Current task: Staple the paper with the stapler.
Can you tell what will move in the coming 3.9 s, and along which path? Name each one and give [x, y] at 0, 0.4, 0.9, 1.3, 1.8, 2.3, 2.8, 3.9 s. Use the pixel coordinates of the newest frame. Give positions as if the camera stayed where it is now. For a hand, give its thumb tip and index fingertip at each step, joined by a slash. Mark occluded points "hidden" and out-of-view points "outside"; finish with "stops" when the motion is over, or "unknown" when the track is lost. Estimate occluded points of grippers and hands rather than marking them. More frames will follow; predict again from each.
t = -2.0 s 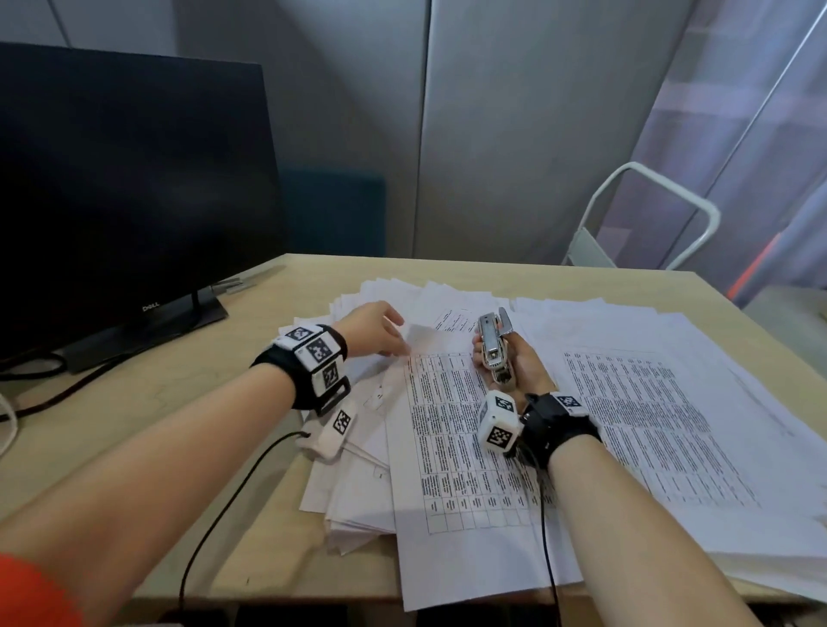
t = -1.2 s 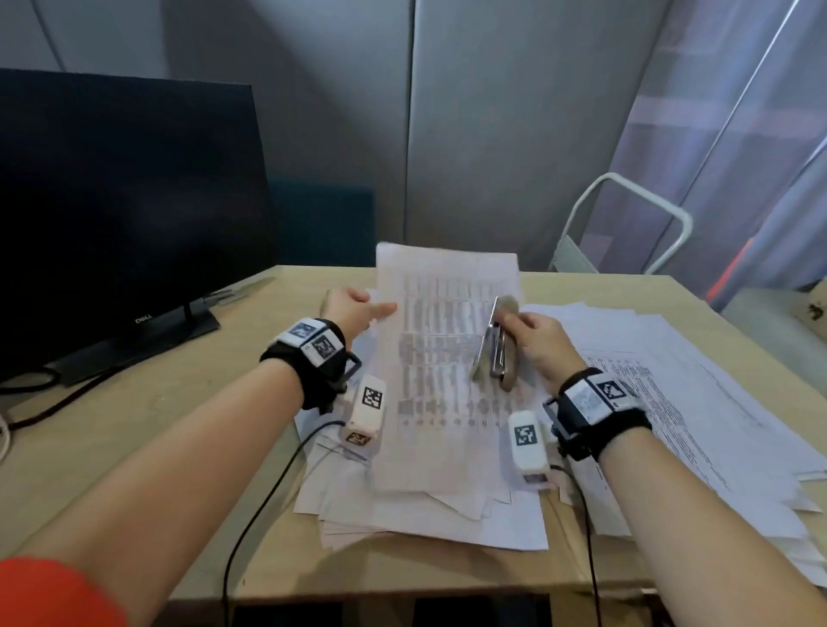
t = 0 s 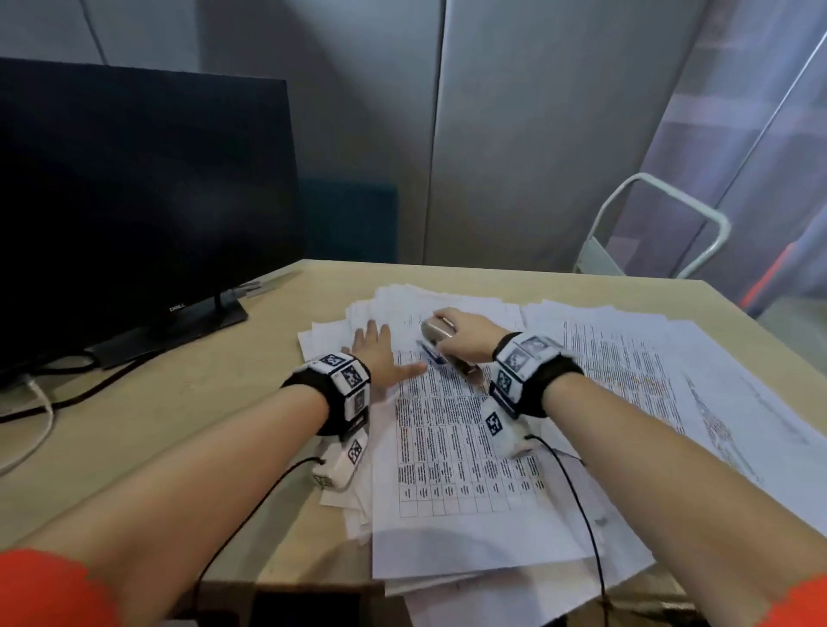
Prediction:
grey metal stapler: [448, 346] [428, 347] [425, 354] [453, 354] [439, 343] [455, 351] [453, 349] [474, 344]
left hand: [424, 370]/[383, 324] [430, 387]/[389, 336] [432, 387]/[388, 336] [434, 389]/[410, 338] [433, 389]/[411, 341] [433, 390]/[409, 339] [425, 339]/[408, 315] [279, 356]/[276, 344]
right hand: [440, 346]/[434, 315] [430, 350]/[416, 317] [425, 339]/[410, 342] [448, 344]/[425, 345] [436, 346]/[435, 345] [449, 334]/[429, 329] [449, 346]/[417, 342] [472, 331]/[463, 336]

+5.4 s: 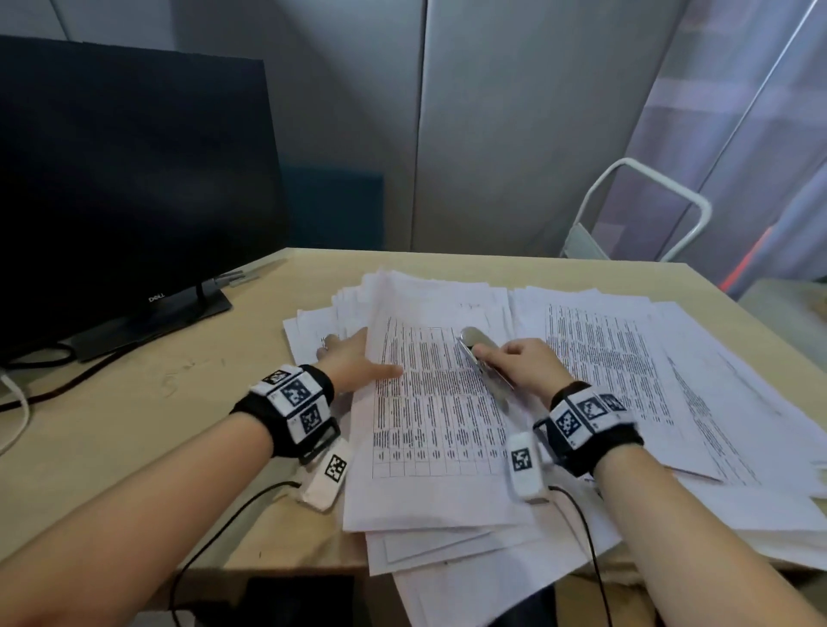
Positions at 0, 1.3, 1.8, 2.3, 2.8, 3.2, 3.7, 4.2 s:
grey metal stapler: [485, 362] [609, 357] [599, 334] [442, 348] [419, 349] [435, 347] [418, 338] [402, 343]
set of printed sheets: [437, 401] [577, 346] [612, 357] [626, 355] stops
set of printed sheets: hidden [480, 461] [475, 440] stops
left hand: [402, 369]/[386, 341] [354, 400]/[335, 375] [410, 315]/[394, 335] [411, 346]/[383, 348] [404, 345]/[378, 349] [405, 349]/[387, 345] [388, 331]/[381, 303] [270, 355]/[279, 355]
right hand: [476, 345]/[489, 368] [592, 339]/[634, 362] [583, 324]/[610, 326] [436, 342]/[418, 318] [426, 338]/[408, 319] [429, 333]/[409, 332] [415, 331]/[390, 321] [394, 330]/[377, 298]

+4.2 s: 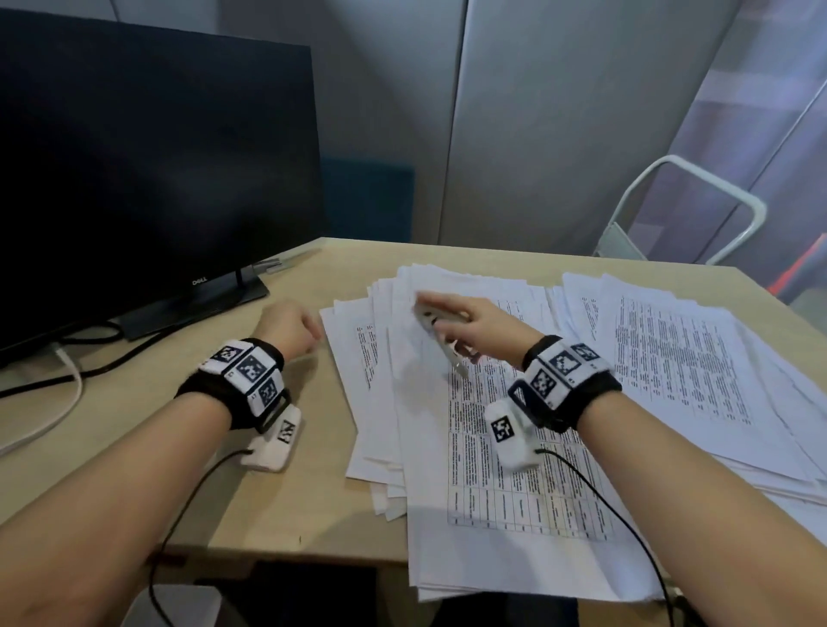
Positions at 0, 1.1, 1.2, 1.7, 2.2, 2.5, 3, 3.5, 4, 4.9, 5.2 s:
grey metal stapler: [443, 336] [525, 320] [524, 321] [549, 341] [556, 320] [544, 308] [622, 326] [634, 322] [476, 336] [483, 336] [430, 330]
set of printed sheets: [519, 446] [508, 434] [508, 432] [491, 386] [498, 392] [489, 373] [584, 340] [649, 368] [668, 362] stops
set of printed sheets: hidden hidden hidden hidden hidden hidden [468, 357] [505, 403] [497, 407] stops
left hand: [308, 342]/[317, 342] [421, 372]/[432, 366] [425, 381]/[427, 372] [423, 312]/[419, 312] [418, 305]/[418, 318] [423, 319]/[427, 306] [440, 337]/[394, 309] [433, 377]/[403, 330] [467, 365]/[423, 310] [464, 354]/[431, 317] [422, 346]/[424, 337]
right hand: [435, 323]/[419, 289] [526, 310]/[511, 312] [523, 312]/[507, 315] [539, 331]/[540, 338] [550, 316]/[551, 319] [541, 301]/[539, 306] [604, 321]/[638, 331] [624, 318]/[647, 328] [487, 330]/[462, 307] [481, 318]/[455, 310] [431, 335]/[403, 326]

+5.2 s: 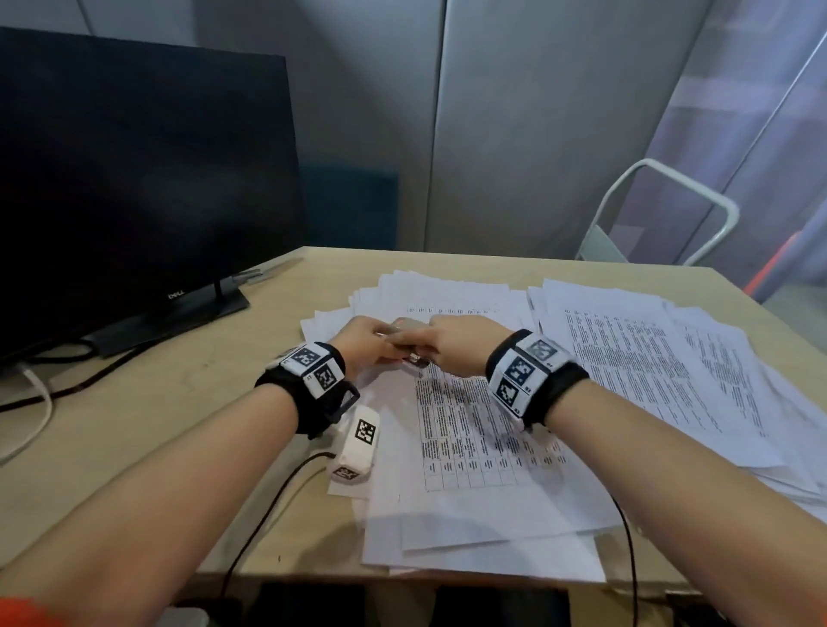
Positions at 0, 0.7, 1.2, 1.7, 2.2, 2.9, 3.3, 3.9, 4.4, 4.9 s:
grey metal stapler: [411, 340] [486, 331] [500, 328] [523, 325] [587, 329] [509, 325] [624, 351] [496, 326] [456, 339] [485, 331]
set of printed sheets: [485, 420] [485, 420] [472, 409] [468, 382] [507, 350] [461, 310] [594, 343] [635, 339] stops
set of printed sheets: hidden hidden hidden hidden hidden hidden [469, 368] [487, 420] stops
left hand: [404, 355]/[406, 346] [369, 339]/[374, 313] [408, 346]/[390, 342] [414, 359]/[402, 349] [354, 322]/[358, 305] [394, 297]/[397, 301] [418, 341]/[369, 316] [440, 355]/[406, 293] [457, 377]/[424, 323] [458, 378]/[422, 323]
right hand: [412, 345]/[384, 336] [485, 320]/[476, 326] [501, 313]/[486, 319] [529, 299]/[514, 315] [581, 313]/[578, 324] [509, 310]/[497, 317] [613, 346]/[642, 356] [496, 313]/[495, 297] [460, 331]/[442, 313] [480, 314]/[461, 307]

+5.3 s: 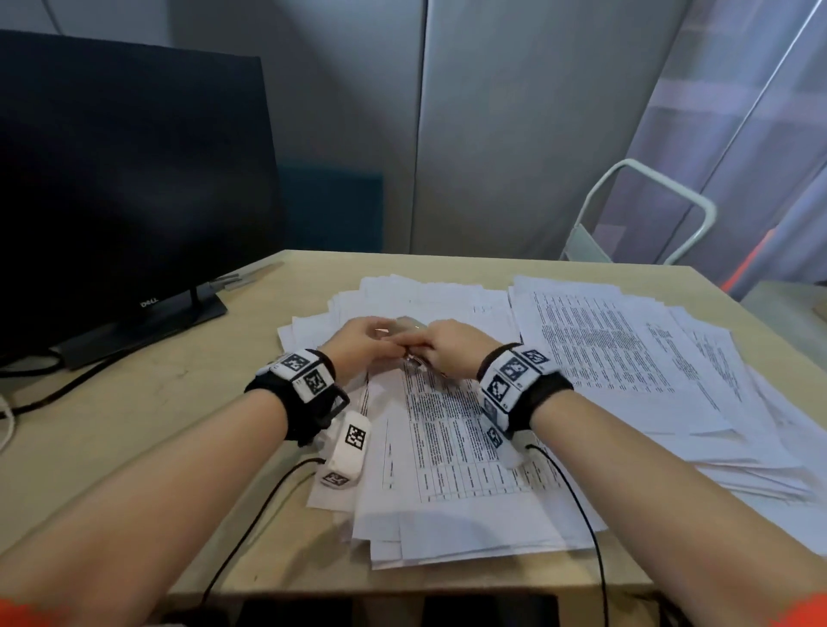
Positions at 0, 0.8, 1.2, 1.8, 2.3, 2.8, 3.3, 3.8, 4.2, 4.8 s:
grey metal stapler: [411, 339] [466, 329] [480, 327] [510, 317] [556, 316] [484, 321] [617, 350] [463, 333] [434, 351] [464, 340]
set of printed sheets: [468, 427] [468, 427] [461, 420] [447, 377] [476, 367] [430, 328] [578, 365] [600, 361] stops
left hand: [401, 352]/[404, 334] [347, 339]/[347, 319] [413, 356]/[382, 344] [383, 307]/[390, 312] [344, 297]/[361, 298] [376, 279]/[371, 283] [405, 388]/[386, 331] [444, 378]/[402, 327] [446, 382]/[400, 328] [449, 384]/[400, 329]
right hand: [412, 345]/[385, 340] [466, 317]/[464, 298] [481, 315]/[490, 300] [502, 305]/[508, 309] [554, 300]/[553, 306] [486, 308]/[482, 313] [611, 346]/[637, 356] [458, 332]/[450, 299] [444, 347]/[422, 324] [456, 321]/[435, 316]

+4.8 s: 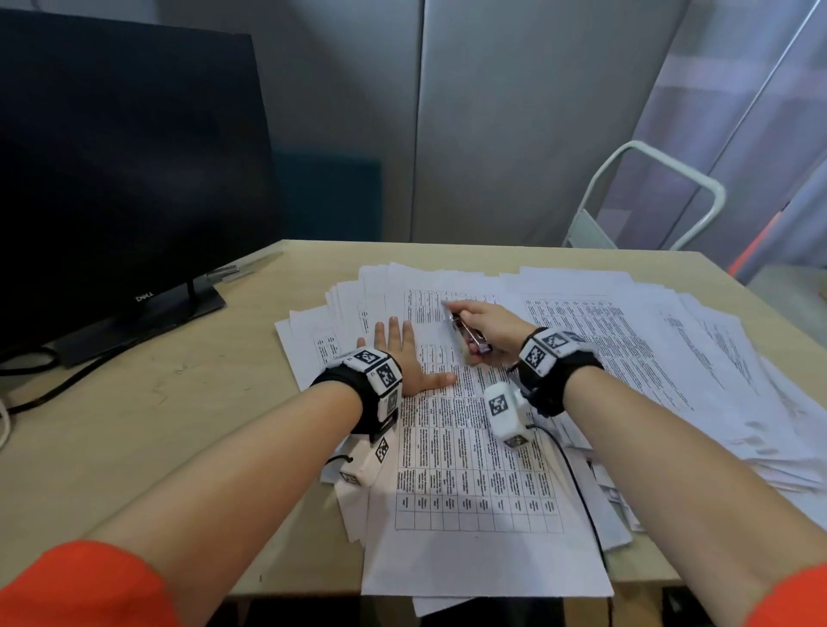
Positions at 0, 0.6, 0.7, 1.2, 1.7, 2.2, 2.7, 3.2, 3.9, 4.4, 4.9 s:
grey metal stapler: [469, 332] [389, 344] [402, 342] [488, 328] [491, 325] [488, 326] [493, 331] [622, 345] [476, 322] [432, 330] [444, 330]
set of printed sheets: [472, 442] [472, 442] [472, 442] [472, 442] [464, 430] [431, 326] [444, 322] [576, 349] [614, 349] stops
set of printed sheets: hidden hidden hidden hidden hidden hidden hidden [455, 355] [468, 411] stops
left hand: [454, 378]/[403, 321] [360, 355]/[366, 353] [315, 351]/[325, 348] [418, 341]/[400, 309] [415, 407]/[426, 397] [372, 296]/[366, 306] [388, 308]/[402, 307] [407, 349]/[381, 348] [438, 355]/[391, 309] [437, 366]/[387, 314] [440, 366]/[387, 311]
right hand: [460, 313]/[439, 308] [394, 344]/[371, 351] [397, 336]/[373, 341] [487, 319]/[486, 313] [487, 318]/[486, 325] [491, 311]/[483, 318] [494, 323]/[482, 314] [608, 325]/[637, 344] [470, 318]/[464, 287] [442, 323]/[417, 302] [437, 310]/[417, 312]

